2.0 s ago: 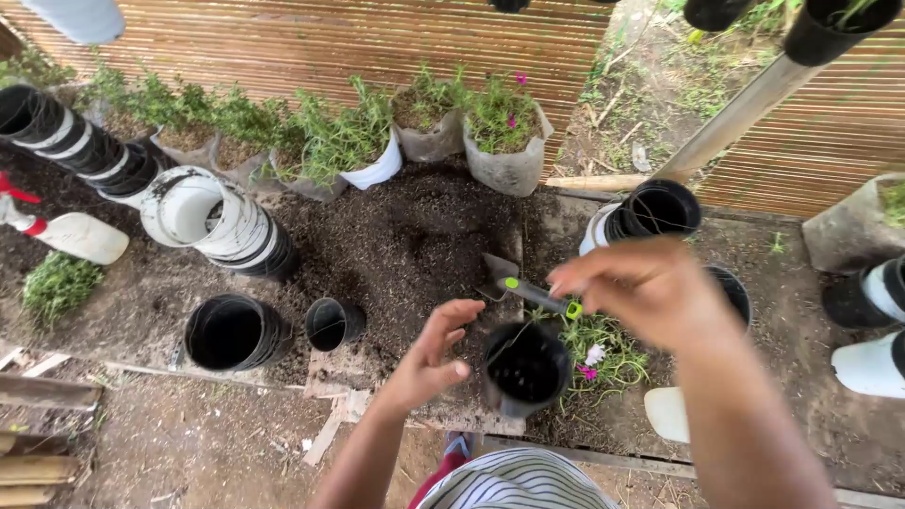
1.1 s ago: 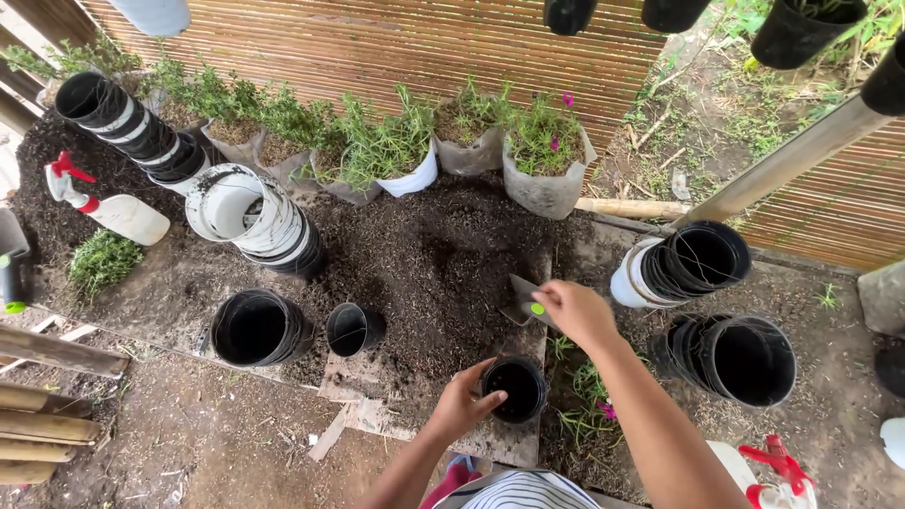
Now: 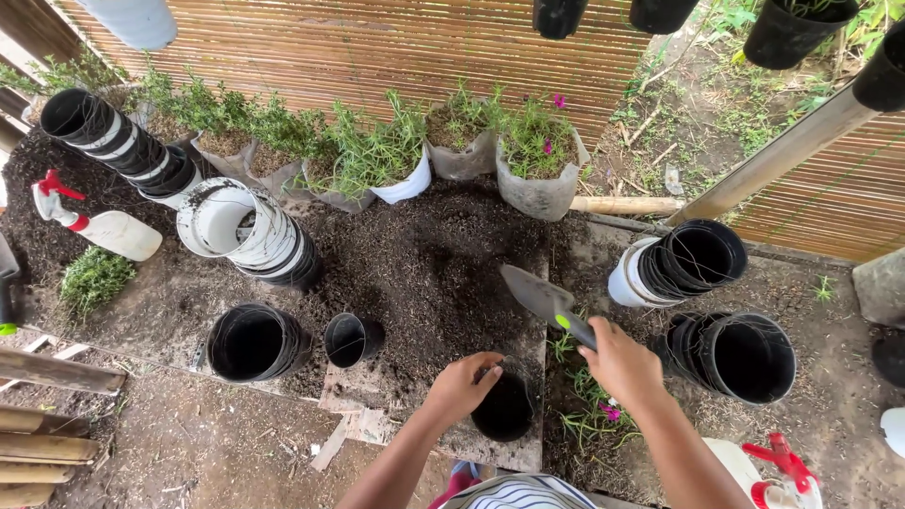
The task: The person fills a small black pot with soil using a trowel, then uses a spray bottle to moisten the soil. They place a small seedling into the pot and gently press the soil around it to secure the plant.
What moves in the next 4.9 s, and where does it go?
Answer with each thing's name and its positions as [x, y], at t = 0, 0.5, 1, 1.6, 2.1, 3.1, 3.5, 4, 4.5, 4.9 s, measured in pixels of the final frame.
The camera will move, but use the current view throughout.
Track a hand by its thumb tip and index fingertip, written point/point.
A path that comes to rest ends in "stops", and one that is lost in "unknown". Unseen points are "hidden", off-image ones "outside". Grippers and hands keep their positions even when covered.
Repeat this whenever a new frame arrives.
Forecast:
small black pot with wire hanger: [502, 404] [491, 391] [499, 380] [506, 376] [512, 378] [510, 374] [508, 374] [511, 373] [515, 369] [523, 372]
trowel with black and green handle: [557, 315] [548, 338] [561, 344] [603, 408] [589, 405] [573, 311] [547, 313] [550, 321] [601, 373] [597, 393]
left hand: [500, 371]/[503, 357] [466, 389]/[470, 373] [477, 388]/[472, 366] [489, 387]/[485, 369] [497, 392]/[490, 368] [493, 383]/[487, 361] [495, 398]/[485, 366] [494, 396]/[486, 365] [498, 389]/[489, 358] [517, 396]/[503, 359]
right hand: [584, 353]/[593, 331] [567, 359]/[566, 338] [581, 368]/[578, 341] [647, 434]/[628, 401] [629, 432]/[619, 395] [596, 343]/[592, 315] [574, 339]/[564, 315] [576, 353]/[568, 324] [646, 421]/[631, 384] [647, 430]/[623, 399]

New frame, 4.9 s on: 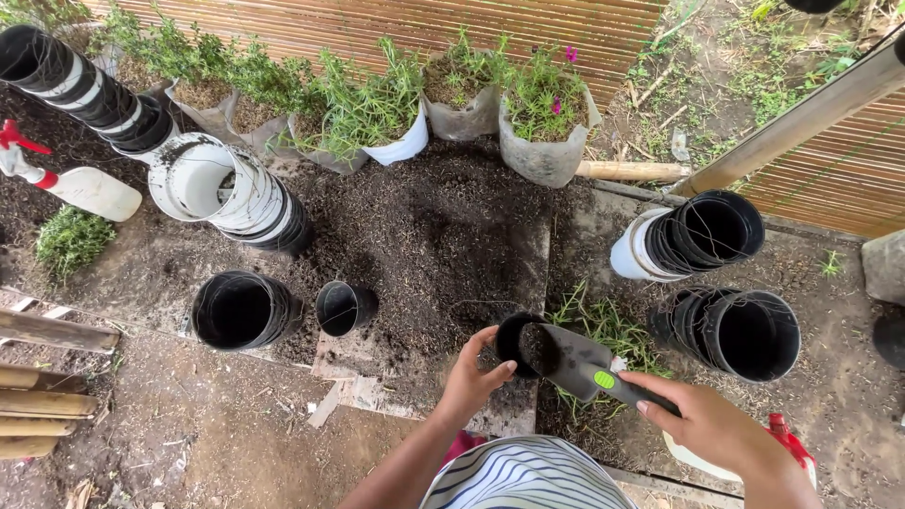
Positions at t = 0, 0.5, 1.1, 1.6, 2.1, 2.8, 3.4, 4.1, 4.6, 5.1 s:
trowel with black and green handle: [597, 375] [594, 357] [578, 333] [538, 305] [559, 302] [596, 374] [577, 347] [543, 290] [544, 285] [595, 357]
left hand: [512, 370]/[499, 331] [519, 374]/[505, 335] [518, 384]/[473, 318] [525, 387]/[477, 321] stops
right hand: [644, 408]/[620, 375] [652, 415]/[617, 372] [617, 357]/[600, 336] [567, 327]/[555, 304] [588, 333]/[579, 305] [647, 412]/[630, 375] [630, 394]/[595, 361] [574, 314]/[563, 291] [569, 315]/[563, 291] [641, 404]/[625, 368]

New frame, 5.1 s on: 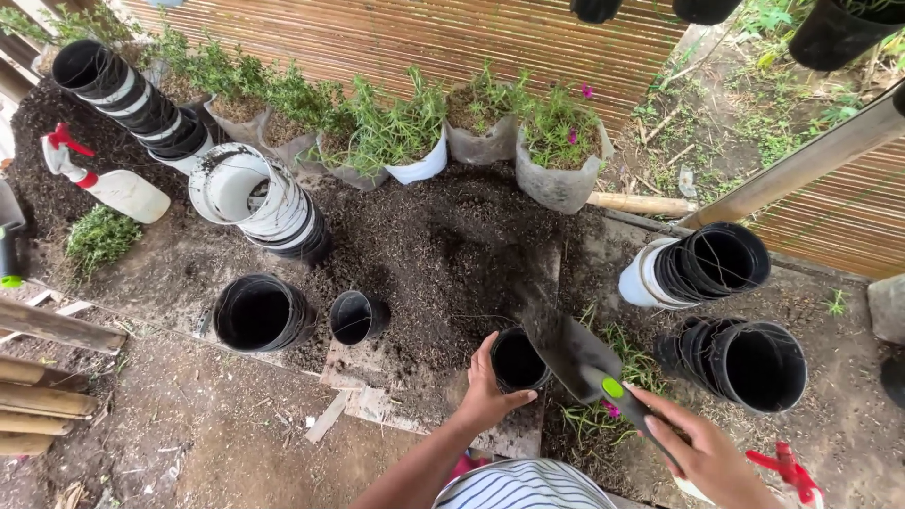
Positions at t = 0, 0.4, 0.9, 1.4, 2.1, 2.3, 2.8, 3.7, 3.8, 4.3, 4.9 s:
trowel with black and green handle: [604, 379] [604, 402] [613, 388] [572, 275] [522, 249] [498, 245] [491, 270] [567, 323] [556, 316] [569, 323] [612, 395]
right hand: [648, 428]/[633, 391] [656, 437]/[631, 404] [671, 434]/[643, 392] [599, 314]/[599, 286] [554, 293]/[539, 261] [543, 281]/[514, 248] [552, 289]/[512, 273] [590, 349]/[585, 327] [575, 339]/[572, 317] [593, 354]/[589, 332] [653, 435]/[638, 397]

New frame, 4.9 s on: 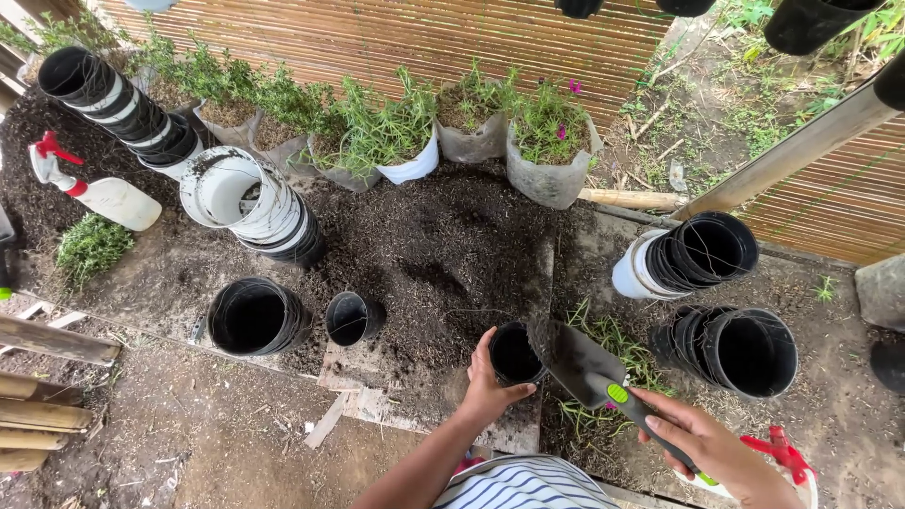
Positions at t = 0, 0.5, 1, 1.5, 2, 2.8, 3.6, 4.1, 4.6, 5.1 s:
small black pot with wire hanger: [518, 353] [536, 358] [524, 352] [515, 354] [516, 355] [532, 351] [517, 357] [515, 355] [514, 355] [523, 349]
trowel with black and green handle: [608, 386] [600, 387] [601, 367] [574, 300] [554, 305] [601, 388] [626, 369] [554, 317] [569, 317] [607, 384]
left hand: [532, 393]/[491, 328] [542, 400]/[522, 329] [534, 391]/[499, 326] [527, 393]/[492, 327] [532, 391]/[491, 330] [540, 390]/[518, 322] [530, 396]/[491, 332] [527, 393]/[486, 332] [529, 391]/[486, 330] [537, 389]/[501, 321]
right hand: [649, 424]/[634, 387] [641, 418]/[619, 382] [652, 418]/[630, 374] [594, 330]/[593, 303] [576, 325]/[569, 307] [648, 425]/[630, 389] [665, 414]/[653, 374] [582, 337]/[572, 319] [597, 348]/[589, 321] [650, 427]/[636, 388]

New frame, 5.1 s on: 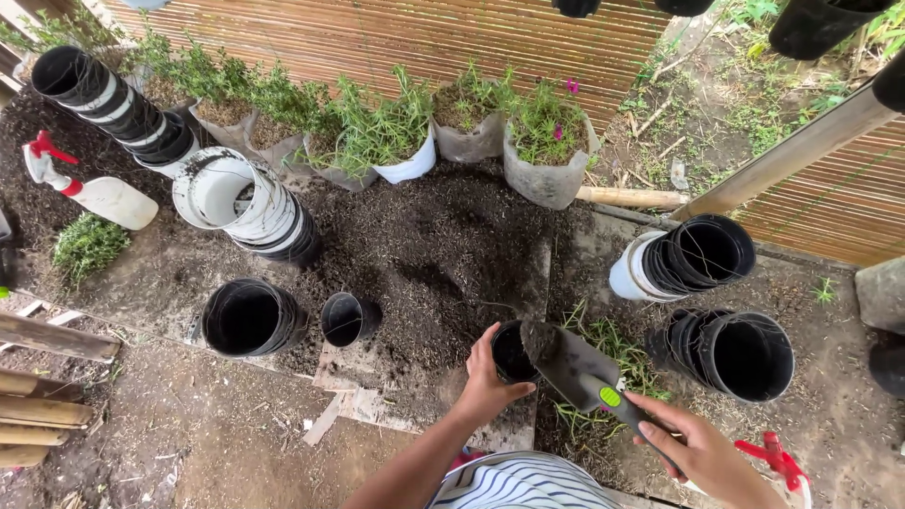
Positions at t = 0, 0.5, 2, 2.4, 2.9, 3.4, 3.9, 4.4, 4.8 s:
trowel with black and green handle: [601, 387] [594, 383] [549, 295] [580, 330] [588, 385] [593, 366] [592, 382] [589, 381] [591, 364]
right hand: [644, 431]/[630, 392] [636, 424]/[618, 385] [569, 321]/[566, 300] [613, 375]/[608, 340] [631, 427]/[622, 385] [642, 425]/[625, 384] [649, 443]/[624, 407] [642, 440]/[620, 405] [643, 425]/[625, 390]

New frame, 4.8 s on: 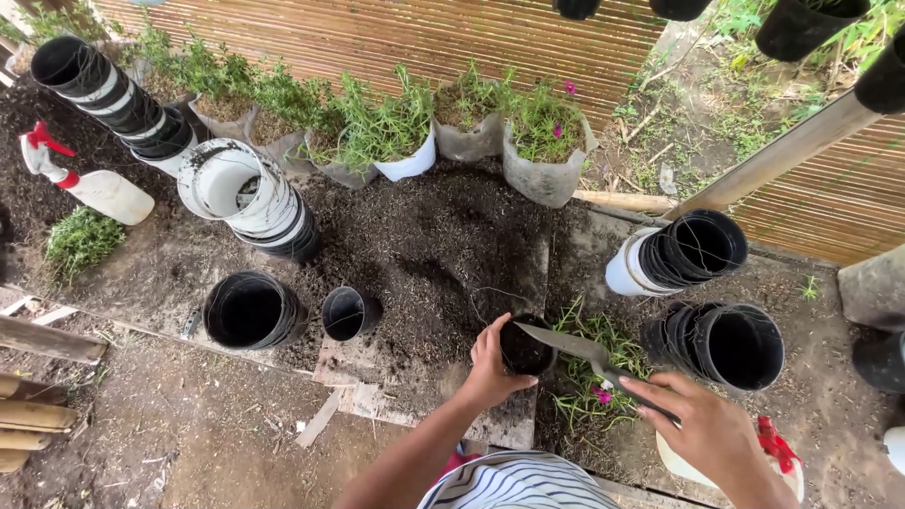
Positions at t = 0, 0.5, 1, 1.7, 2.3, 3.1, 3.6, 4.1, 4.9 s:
trowel with black and green handle: [593, 355] [591, 364] [570, 320] [539, 290] stops
white spray bottle with red trigger: [728, 458] [728, 458] [728, 458] [728, 458] [735, 453] [692, 425] [665, 425] [654, 424] [646, 419]
left hand: [526, 387]/[506, 316] [528, 386]/[509, 316] [521, 385]/[486, 320] [523, 380]/[488, 319] [527, 377]/[491, 319] [550, 393]/[521, 324] stops
right hand: [644, 414]/[626, 380] [645, 420]/[623, 388] [597, 355]/[595, 329] [592, 380]/[587, 355] [736, 484]/[753, 452] [664, 428]/[646, 391] [623, 417]/[618, 405] [611, 419]/[602, 406] [596, 418]/[602, 381]

